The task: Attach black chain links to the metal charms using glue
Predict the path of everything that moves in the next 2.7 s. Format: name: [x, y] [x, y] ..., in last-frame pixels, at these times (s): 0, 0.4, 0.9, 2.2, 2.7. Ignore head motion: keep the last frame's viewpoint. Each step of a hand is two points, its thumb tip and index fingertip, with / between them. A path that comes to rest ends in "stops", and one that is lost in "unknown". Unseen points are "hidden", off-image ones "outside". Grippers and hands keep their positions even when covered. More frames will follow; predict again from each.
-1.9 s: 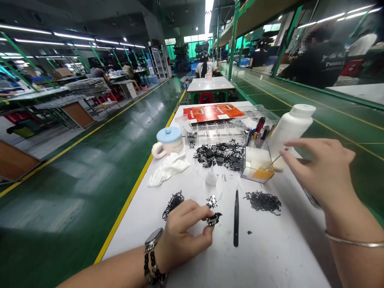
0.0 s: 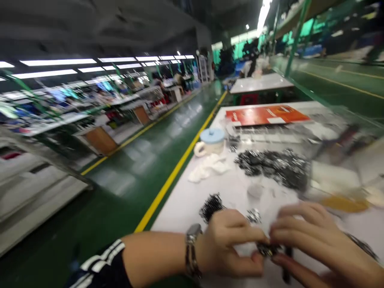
black and silver metal charm: [267, 250] [268, 247] [268, 246] [271, 242] [380, 213]
left hand: [264, 257]/[271, 248] [258, 246]/[273, 241] [259, 246]/[273, 240] [258, 251]/[263, 221] [251, 242]/[261, 219]
right hand: [276, 253]/[268, 241] [278, 250]/[278, 248] [278, 249]/[278, 248] [304, 285]/[288, 279] [383, 224]/outside

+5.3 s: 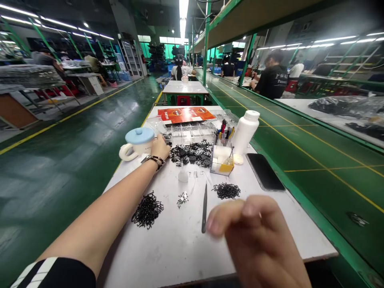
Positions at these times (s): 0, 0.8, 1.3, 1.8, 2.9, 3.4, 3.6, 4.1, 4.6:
small white glue bottle: [183, 175] [183, 175] [184, 178] hidden [209, 190] [209, 188] [208, 190] [213, 184] [181, 179]
black and silver metal charm: hidden [191, 210] [194, 219] [195, 223] [196, 221] [196, 221] [195, 221] [195, 221] [197, 225]
left hand: [170, 142]/[166, 139] [190, 214]/[194, 203] [195, 229]/[197, 211] [196, 232]/[195, 218] [197, 229]/[194, 215] [197, 229]/[194, 215] [197, 228]/[194, 215] [197, 229]/[194, 216] [197, 234]/[198, 220]
right hand: [233, 237]/[229, 215] [185, 183]/[189, 179] [183, 178]/[189, 177] unknown

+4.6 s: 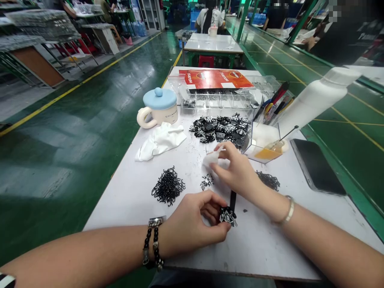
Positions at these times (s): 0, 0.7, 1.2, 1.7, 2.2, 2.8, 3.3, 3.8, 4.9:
black and silver metal charm: [227, 216] [229, 224] [229, 223] [224, 209] [228, 218] [227, 216] [220, 198] [215, 191] [217, 194]
tiny silver metal piece: hidden hidden hidden [227, 191] [217, 189] [222, 183] [231, 191] [228, 185] [223, 193]
left hand: [229, 228]/[227, 210] [231, 239]/[232, 217] [228, 234]/[230, 214] [224, 225]/[225, 199] [226, 233]/[228, 210] [225, 229]/[229, 208] [219, 211]/[222, 190] [216, 202]/[220, 181] [218, 206]/[217, 186]
right hand: [214, 165]/[215, 154] [212, 185]/[211, 186] [214, 185]/[215, 185] [227, 190]/[227, 187] [223, 188]/[223, 188] [223, 184]/[224, 184] [228, 196]/[229, 188] [227, 190]/[226, 184] [222, 196]/[221, 193]

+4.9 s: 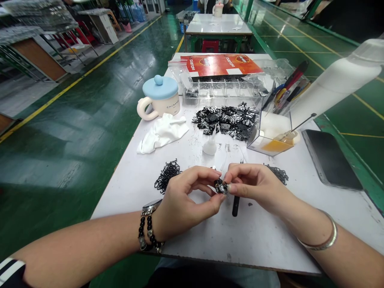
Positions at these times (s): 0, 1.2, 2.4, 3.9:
black and silver metal charm: [221, 187] [224, 189] [224, 189] [228, 191]
tiny silver metal piece: [227, 186] [228, 188] [232, 193] [234, 194]
left hand: [222, 199]/[221, 179] [226, 201]/[225, 181] [227, 199]/[226, 181] [224, 203]/[231, 185]
right hand: [227, 190]/[226, 186] [229, 188]/[230, 192] [239, 187]/[238, 196] [240, 188]/[242, 198]

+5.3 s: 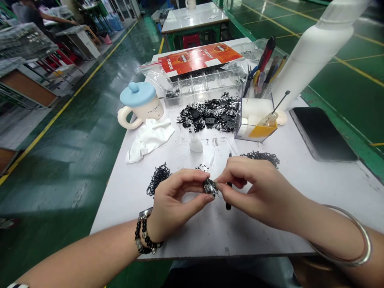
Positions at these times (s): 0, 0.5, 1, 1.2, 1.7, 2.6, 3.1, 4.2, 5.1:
black and silver metal charm: [210, 187] [209, 187] [208, 187] [208, 187] [208, 187] [212, 191] [213, 191] [207, 187] [203, 191]
left hand: [210, 198]/[210, 178] [210, 199]/[208, 179] [210, 198]/[207, 178] [210, 197]/[207, 178] [210, 199]/[206, 180] [209, 203]/[210, 186] [211, 201]/[213, 183] [207, 198]/[205, 180] [209, 204]/[201, 186]
right hand: [223, 183]/[227, 193] [222, 184]/[222, 194] [221, 184]/[223, 193] [221, 183]/[222, 193] [221, 185]/[224, 196] [222, 188]/[226, 199] [224, 190]/[230, 202] [209, 186]/[211, 188] [207, 193]/[209, 190]

